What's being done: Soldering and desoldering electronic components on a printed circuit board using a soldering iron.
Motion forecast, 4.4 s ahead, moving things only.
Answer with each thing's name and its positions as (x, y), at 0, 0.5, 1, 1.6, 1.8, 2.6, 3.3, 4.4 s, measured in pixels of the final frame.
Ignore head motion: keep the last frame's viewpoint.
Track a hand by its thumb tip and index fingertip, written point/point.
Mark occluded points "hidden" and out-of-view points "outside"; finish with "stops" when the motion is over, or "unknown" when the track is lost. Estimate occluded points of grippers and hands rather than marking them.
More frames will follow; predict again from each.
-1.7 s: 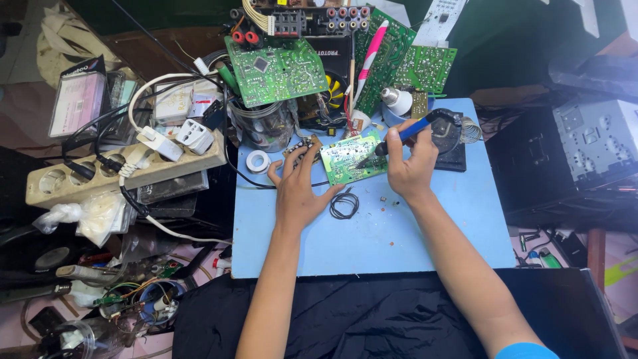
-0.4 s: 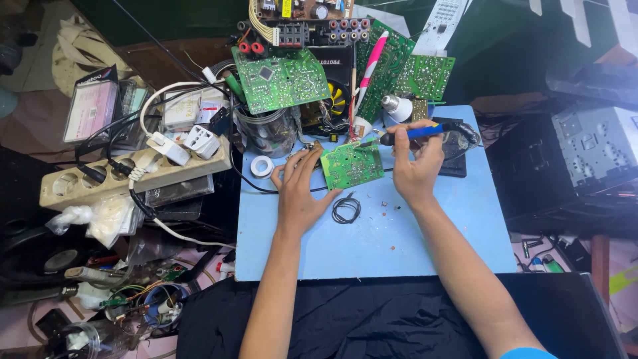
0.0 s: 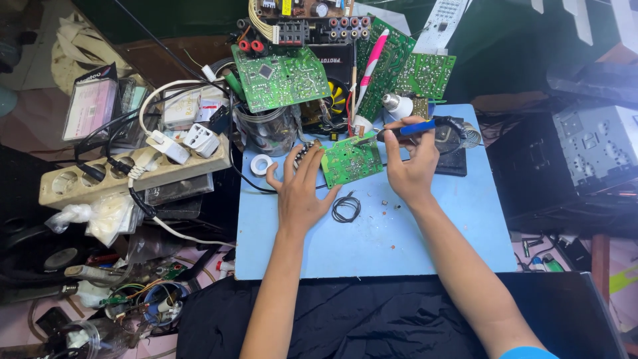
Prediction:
blue-handled soldering iron: (405, 132) (403, 131) (406, 132) (418, 136) stops
right hand: (389, 131)/(403, 122) (388, 131)/(402, 122) (391, 131)/(406, 124) (404, 130)/(421, 128) (404, 130)/(420, 127) (405, 130)/(420, 127) (403, 132)/(418, 128) (401, 132)/(415, 130)

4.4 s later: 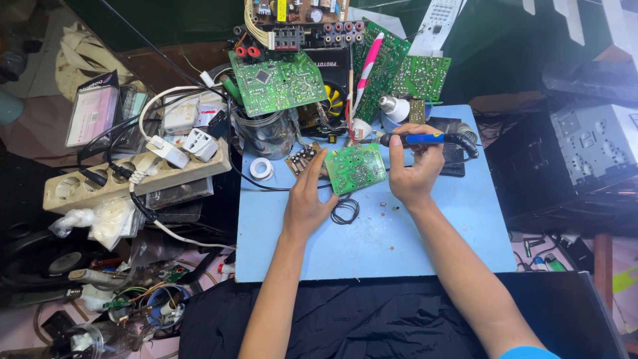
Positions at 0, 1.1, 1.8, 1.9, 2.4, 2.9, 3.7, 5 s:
blue-handled soldering iron: (411, 140) (411, 139) (415, 140) (416, 141) (402, 142) (396, 144) (388, 145) (383, 146)
small green circuit board: (355, 169) (363, 191) (362, 180) (362, 177) (340, 161) (337, 157) stops
coil of dark solder wire: (345, 210) (353, 227) (349, 218) (348, 214) hidden hidden hidden hidden
left hand: (330, 191)/(325, 150) (367, 222)/(352, 172) (360, 204)/(353, 168) (357, 200)/(353, 168) (332, 185)/(324, 153) (324, 179)/(317, 148) (323, 176)/(321, 150) (326, 178)/(311, 149)
right hand: (396, 134)/(411, 132) (397, 134)/(411, 132) (402, 135)/(417, 131) (402, 135)/(419, 131) (389, 138)/(404, 134) (385, 141)/(398, 138) (375, 144)/(388, 140) (370, 145)/(383, 142)

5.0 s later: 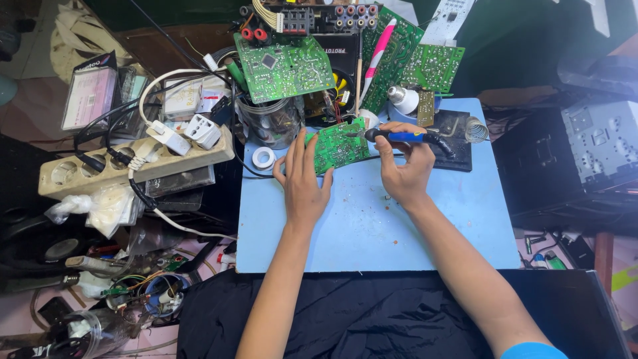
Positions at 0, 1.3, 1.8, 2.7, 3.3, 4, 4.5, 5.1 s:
blue-handled soldering iron: (393, 137) (398, 134) (395, 135) (400, 133) (398, 134) (399, 134) (400, 132) (403, 129)
right hand: (379, 135)/(393, 132) (386, 134)/(397, 131) (383, 135)/(395, 131) (387, 132)/(400, 128) (385, 133)/(398, 129) (386, 132)/(397, 129) (387, 131)/(401, 126) (390, 127)/(403, 124)

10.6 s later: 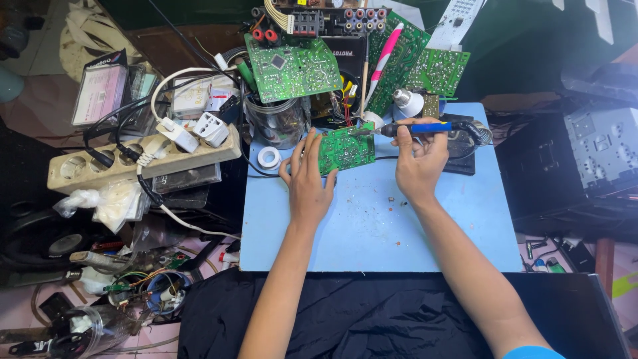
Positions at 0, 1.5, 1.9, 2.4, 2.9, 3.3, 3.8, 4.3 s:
blue-handled soldering iron: (415, 129) (415, 130) (415, 129) (416, 129) (422, 128) (387, 96) (392, 83) (397, 107)
left hand: (336, 170)/(321, 138) (339, 174)/(322, 136) (347, 176)/(322, 135) (356, 179)/(335, 132) (348, 174)/(326, 134) (346, 173)/(320, 136) stops
right hand: (403, 125)/(413, 122) (403, 126)/(414, 123) (404, 127)/(417, 123) (405, 125)/(418, 122) (415, 120)/(423, 120) (376, 100)/(385, 93) (379, 91)/(389, 82) (376, 116)/(376, 105)

